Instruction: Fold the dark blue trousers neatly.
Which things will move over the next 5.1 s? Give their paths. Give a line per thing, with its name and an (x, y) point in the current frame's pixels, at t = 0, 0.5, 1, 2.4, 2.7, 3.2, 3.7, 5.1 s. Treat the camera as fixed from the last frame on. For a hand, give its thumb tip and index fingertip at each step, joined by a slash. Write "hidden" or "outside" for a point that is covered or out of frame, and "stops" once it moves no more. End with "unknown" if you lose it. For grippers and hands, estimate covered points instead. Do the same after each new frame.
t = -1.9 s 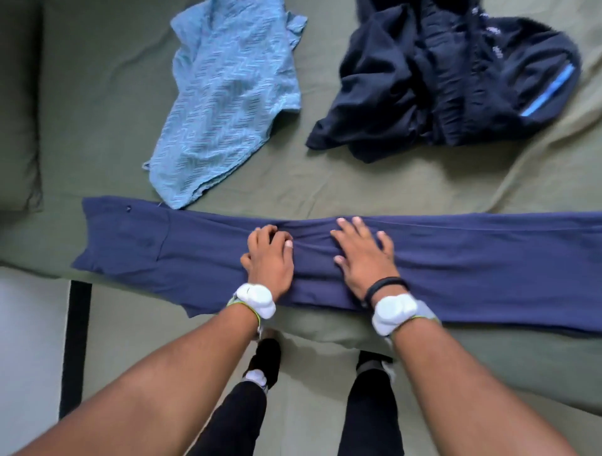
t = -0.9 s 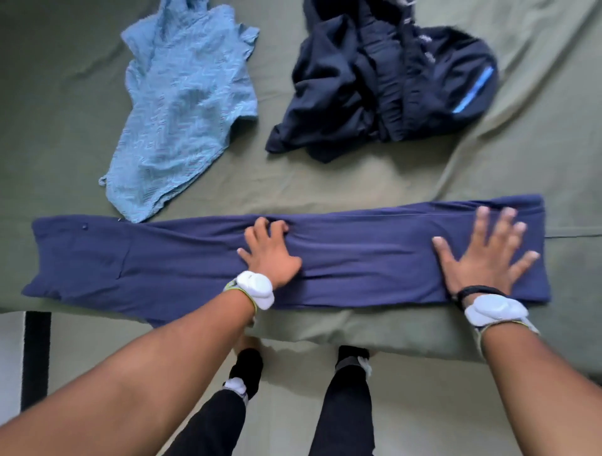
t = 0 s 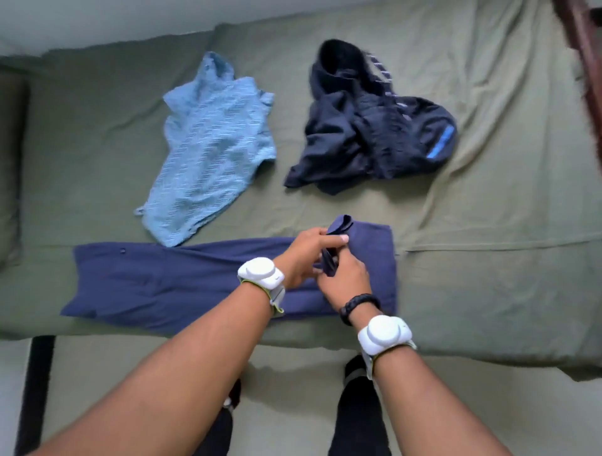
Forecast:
dark blue trousers: (221, 277) (213, 284) (157, 277) (138, 281) (134, 279) (131, 301) (130, 301) (224, 284)
left hand: (341, 243)/(334, 243) (83, 271)/(80, 266) (190, 256)/(200, 243) (190, 265)/(191, 251) (91, 263)/(93, 257) (149, 252)/(153, 245) (123, 246)/(125, 237) (197, 276)/(178, 265)
right hand: (312, 273)/(322, 245) (54, 312)/(65, 286) (197, 261)/(222, 246) (163, 314)/(173, 292) (51, 324)/(64, 289) (125, 273)/(160, 269) (156, 332)/(176, 325) (229, 292)/(267, 294)

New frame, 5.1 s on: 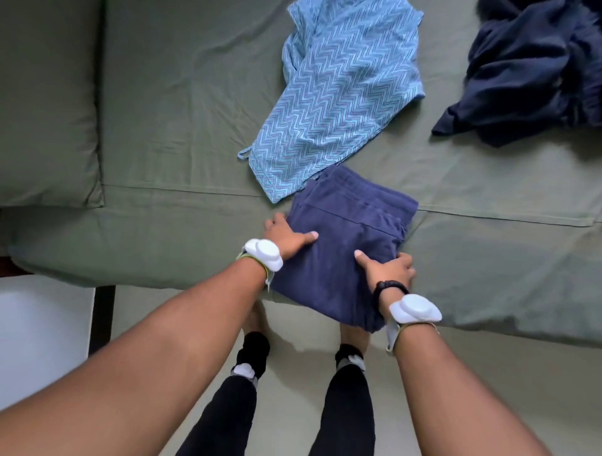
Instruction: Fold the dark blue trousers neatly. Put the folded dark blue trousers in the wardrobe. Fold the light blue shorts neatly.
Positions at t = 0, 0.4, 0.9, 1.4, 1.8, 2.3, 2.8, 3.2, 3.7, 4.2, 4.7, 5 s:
dark blue trousers: (339, 246) (300, 241) outside hidden hidden hidden hidden hidden hidden hidden hidden hidden
left hand: (317, 234)/(285, 221) (252, 225)/(251, 227) unknown
right hand: (356, 255)/(393, 261) (333, 240)/(341, 223) outside unknown

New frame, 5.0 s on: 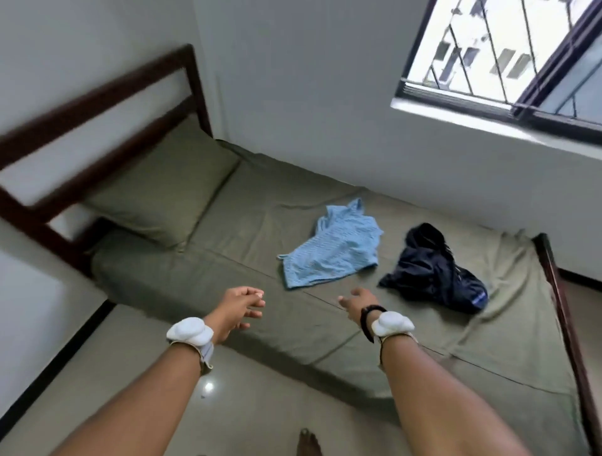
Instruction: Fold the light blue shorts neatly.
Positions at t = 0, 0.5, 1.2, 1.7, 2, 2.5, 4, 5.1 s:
light blue zigzag shorts: (337, 246) (337, 246) (308, 219) (304, 197) (316, 169) (287, 109) (235, 95) (410, 209)
left hand: (261, 297)/(264, 298) (277, 260)/(278, 263) (251, 235)/(254, 233) (301, 168)/(294, 159) (264, 111)/(264, 112) outside outside outside/(593, 98)
right hand: (333, 299)/(351, 298) (296, 282)/(311, 273) (254, 223)/(248, 226) (322, 153)/(326, 150) (357, 119)/(370, 94) outside outside (544, 167)/(526, 172)

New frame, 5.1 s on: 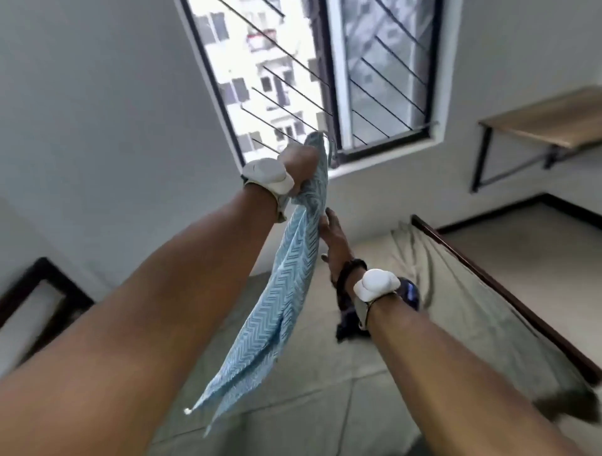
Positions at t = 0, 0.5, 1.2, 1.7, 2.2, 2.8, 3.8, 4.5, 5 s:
light blue zigzag shorts: (287, 282) (361, 188) (249, 420) (254, 424) (254, 424) (210, 455) outside outside outside
left hand: (320, 159)/(319, 166) (321, 144)/(326, 151) (110, 447)/outside (229, 414)/(229, 406) (276, 387)/(267, 376) (246, 374)/(244, 372) (219, 406)/(220, 398) (228, 403)/(227, 395) outside
right hand: (318, 221)/(326, 218) (391, 252)/(387, 233) outside/(211, 453) (259, 418)/(258, 398) (334, 370)/(348, 355) (231, 409)/(232, 393) (217, 454)/(232, 450) (222, 453)/outside outside

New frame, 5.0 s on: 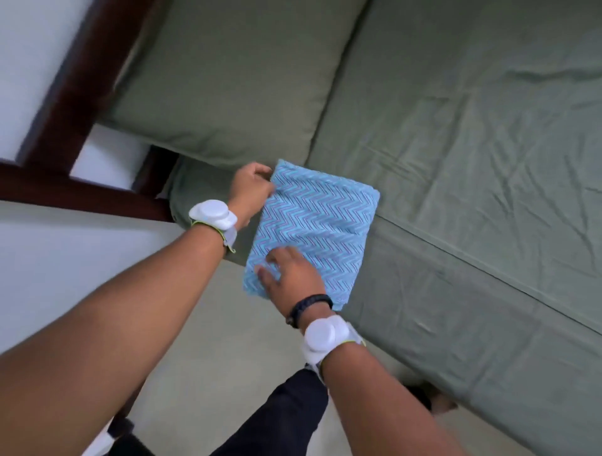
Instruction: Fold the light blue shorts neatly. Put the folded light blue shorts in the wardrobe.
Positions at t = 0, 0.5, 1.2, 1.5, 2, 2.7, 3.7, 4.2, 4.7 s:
light blue zigzag shorts: (315, 230) (320, 234) (323, 251) (359, 195) hidden hidden hidden hidden hidden
left hand: (266, 191)/(268, 175) (348, 198)/(352, 197) (307, 202)/(307, 225) (324, 141)/(316, 179) unknown
right hand: (268, 260)/(278, 254) (320, 256)/(332, 251) (334, 250)/(342, 237) (294, 255)/(275, 211) unknown

